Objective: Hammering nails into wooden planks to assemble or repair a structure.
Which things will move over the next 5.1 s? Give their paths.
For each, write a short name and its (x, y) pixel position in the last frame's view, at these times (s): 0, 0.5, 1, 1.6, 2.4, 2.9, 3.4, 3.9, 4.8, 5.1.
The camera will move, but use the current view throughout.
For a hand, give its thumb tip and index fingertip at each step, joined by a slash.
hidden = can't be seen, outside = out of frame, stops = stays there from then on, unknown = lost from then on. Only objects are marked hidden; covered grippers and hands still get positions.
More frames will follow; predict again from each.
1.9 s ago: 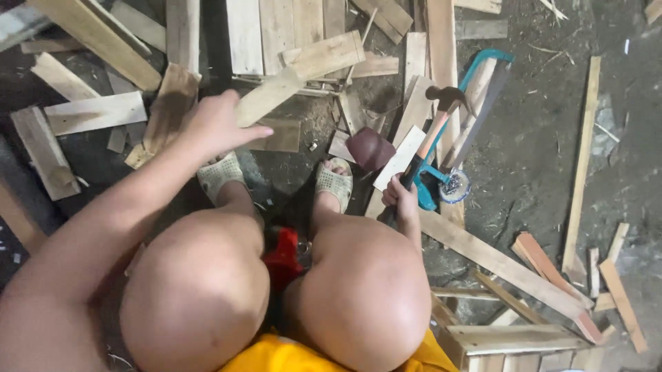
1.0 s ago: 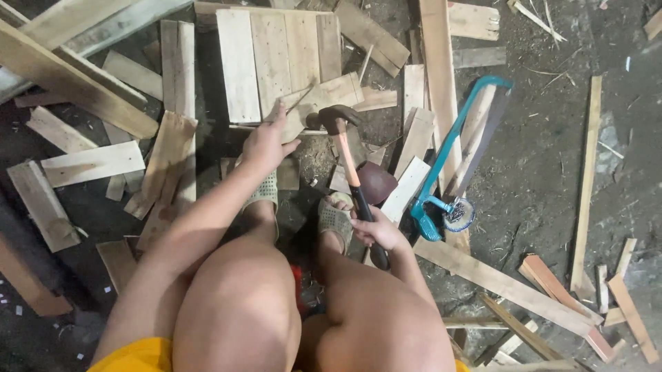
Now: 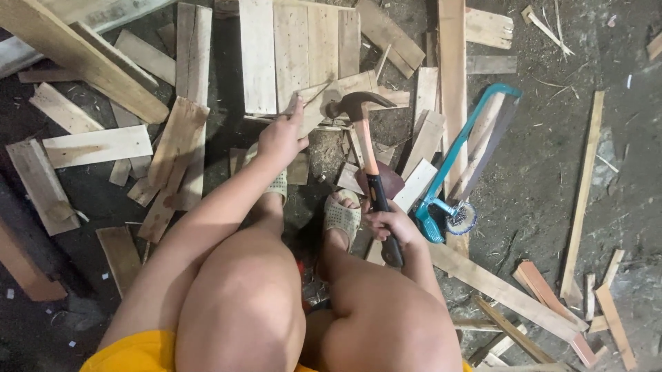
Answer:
claw hammer with orange and black handle: (370, 168) (392, 172) (394, 172) (394, 155) (379, 161) (373, 163) (373, 163) (380, 159) (382, 162) (415, 164)
short narrow pale wooden plank: (310, 110) (321, 100) (323, 103) (315, 107) (313, 111) (311, 112) (310, 112) (310, 114) (316, 110) (321, 108)
left hand: (307, 139)/(301, 100) (314, 115)/(315, 90) (313, 125)/(293, 78) (303, 134)/(296, 103) (304, 137)/(294, 108) (301, 138)/(292, 110) (301, 137)/(290, 109) (302, 141)/(291, 116) stops
right hand: (362, 217)/(363, 211) (373, 218)/(375, 214) (372, 217)/(373, 213) (372, 195)/(372, 188) (366, 204)/(366, 197) (362, 206)/(361, 198) (364, 207)/(362, 197) (367, 205)/(366, 199) (365, 205)/(366, 202) (377, 209)/(378, 205)

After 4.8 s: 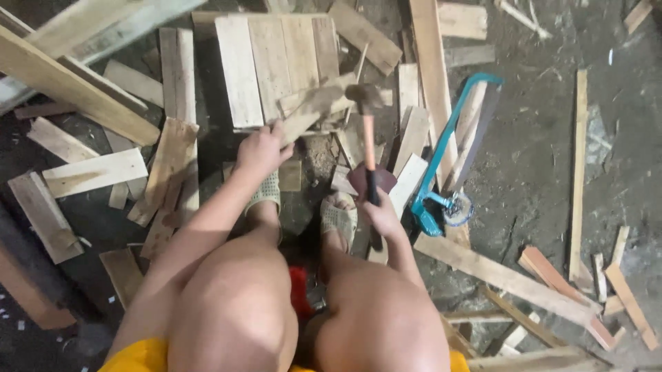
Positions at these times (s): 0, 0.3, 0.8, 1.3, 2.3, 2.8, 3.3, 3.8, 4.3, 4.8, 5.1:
claw hammer with orange and black handle: (370, 160) (402, 158) (376, 156) (360, 158) (361, 143) (368, 153) (366, 150) (370, 150) (408, 153) (377, 147) (416, 151)
short narrow pale wooden plank: (302, 117) (306, 114) (306, 115) (307, 121) (310, 127) (310, 117) (311, 114) (307, 112) (309, 114) (313, 120) (317, 118)
left hand: (293, 148)/(278, 125) (294, 147)/(280, 123) (298, 149)/(282, 123) (296, 136)/(294, 140) (302, 140)/(297, 146) (300, 136)/(293, 146) (302, 135)/(296, 139) (287, 135)/(288, 135) (290, 140)/(292, 143) (296, 144)/(295, 149) (297, 142)/(298, 149)
right hand: (358, 204)/(359, 201) (370, 206)/(370, 202) (362, 200)/(361, 195) (352, 202)/(352, 196) (348, 187)/(349, 181) (355, 198)/(356, 192) (354, 181)/(356, 188) (358, 179)/(361, 193) (388, 182)/(389, 187) (363, 179)/(364, 182) (389, 180)/(390, 189)

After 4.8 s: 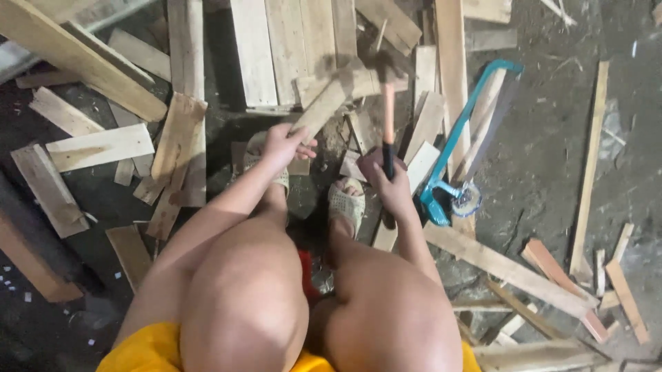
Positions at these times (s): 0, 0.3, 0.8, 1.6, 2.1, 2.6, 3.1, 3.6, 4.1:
claw hammer with orange and black handle: (389, 134) (430, 140) (403, 138) (424, 149) (429, 151) (428, 153) (432, 135) (384, 143) (393, 138)
short narrow pale wooden plank: (325, 103) (328, 101) (325, 105) (330, 100) (331, 99) (332, 104) (333, 101) (332, 100) (338, 92)
left hand: (306, 128)/(304, 132) (308, 126)/(307, 132) (305, 129)/(305, 134) (308, 130)/(309, 133) (307, 128)/(306, 130) (308, 134)/(308, 135) (311, 130)/(301, 130) (318, 122)/(311, 135) (327, 128)/(315, 119)
right hand: (373, 166)/(374, 170) (400, 169)/(400, 178) (383, 171)/(384, 182) (392, 174)/(394, 187) (393, 168)/(395, 179) (388, 174)/(391, 174) (397, 174)/(397, 182) (374, 187)/(374, 191) (388, 178)/(387, 183)

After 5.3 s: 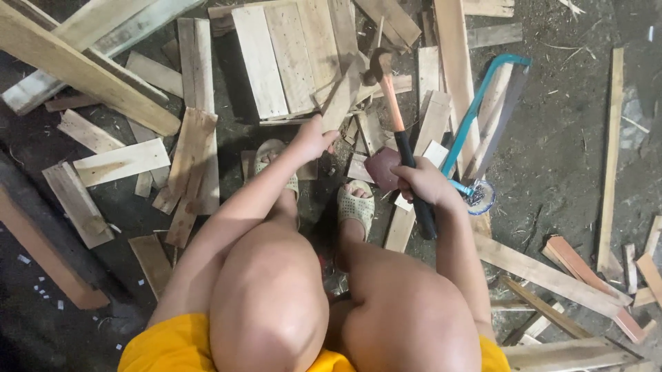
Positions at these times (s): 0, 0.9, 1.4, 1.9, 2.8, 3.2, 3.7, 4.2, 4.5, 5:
claw hammer with orange and black handle: (399, 132) (398, 138) (392, 137) (399, 141) (398, 151) (393, 145) (424, 139) (443, 127) (421, 139) (408, 133)
short narrow pale wooden plank: (343, 95) (342, 100) (343, 99) (338, 98) (332, 100) (331, 103) (338, 101) (344, 93) stops
left hand: (336, 131)/(328, 129) (341, 136)/(331, 139) (339, 137)/(328, 135) (333, 123)/(329, 130) (313, 126)/(312, 132) (318, 126)/(318, 130) (315, 130)/(314, 133) (316, 136)/(315, 138) (314, 135)/(303, 131) (313, 139)/(305, 135)
right hand: (392, 169)/(400, 182) (391, 177)/(393, 184) (381, 179)/(383, 178) (388, 179)/(390, 184) (391, 181)/(395, 180) (381, 174)/(388, 166) (406, 165)/(409, 161) (421, 156)/(424, 159) (408, 164)/(412, 175) (392, 167)/(396, 168)

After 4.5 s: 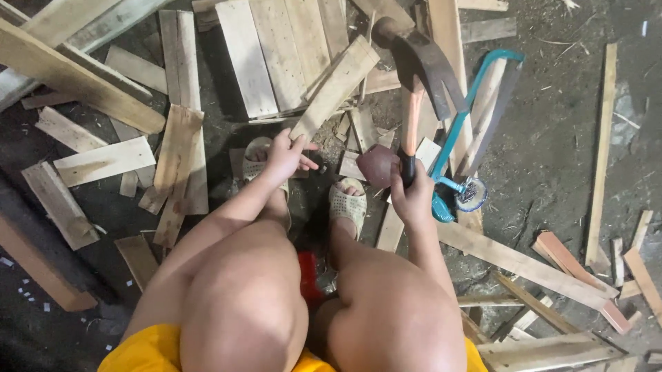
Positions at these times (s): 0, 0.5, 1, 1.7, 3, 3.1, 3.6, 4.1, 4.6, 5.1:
claw hammer with orange and black handle: (411, 139) (398, 133) (407, 136) (381, 149) (398, 157) (398, 155) (400, 158) stops
left hand: (303, 135)/(291, 130) (301, 139)/(294, 134) (304, 137)/(300, 136) (307, 139)/(298, 124) (347, 69)/(346, 66) (347, 64)/(350, 61) (349, 61)/(346, 64) (351, 62)/(350, 69) (328, 62)/(337, 70) (334, 64)/(338, 71)
right hand: (397, 165)/(401, 176) (382, 167)/(386, 168) (395, 171)/(398, 175) (374, 177)/(378, 183) (387, 178)/(391, 187) (386, 176)/(390, 187) (387, 177)/(394, 185) stops

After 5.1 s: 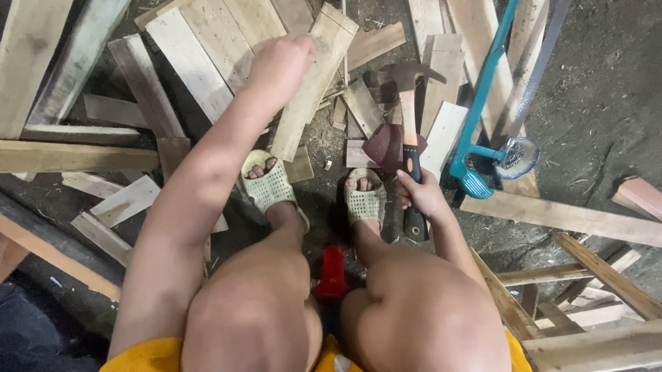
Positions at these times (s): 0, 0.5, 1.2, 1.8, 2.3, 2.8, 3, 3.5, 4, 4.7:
claw hammer with orange and black handle: (410, 145) (410, 144) (410, 145) (409, 146) (409, 146) (410, 144) (409, 144) (408, 145) (409, 145) (386, 136)
left hand: (299, 58)/(306, 65) (310, 60)/(306, 59) (300, 64)/(310, 54) (314, 49)/(310, 70) (319, 70)/(318, 62) (313, 58)/(314, 53) (315, 60)/(312, 60) (318, 61)/(311, 65) (316, 61)/(311, 66) (314, 67)/(310, 68)
right hand: (398, 171)/(408, 181) (397, 171)/(407, 180) (396, 171)/(407, 183) (395, 170)/(406, 185) (396, 170)/(406, 186) (399, 166)/(405, 181) (399, 167)/(404, 182) (397, 168)/(404, 183) (396, 173)/(402, 181) (382, 172)/(391, 174)

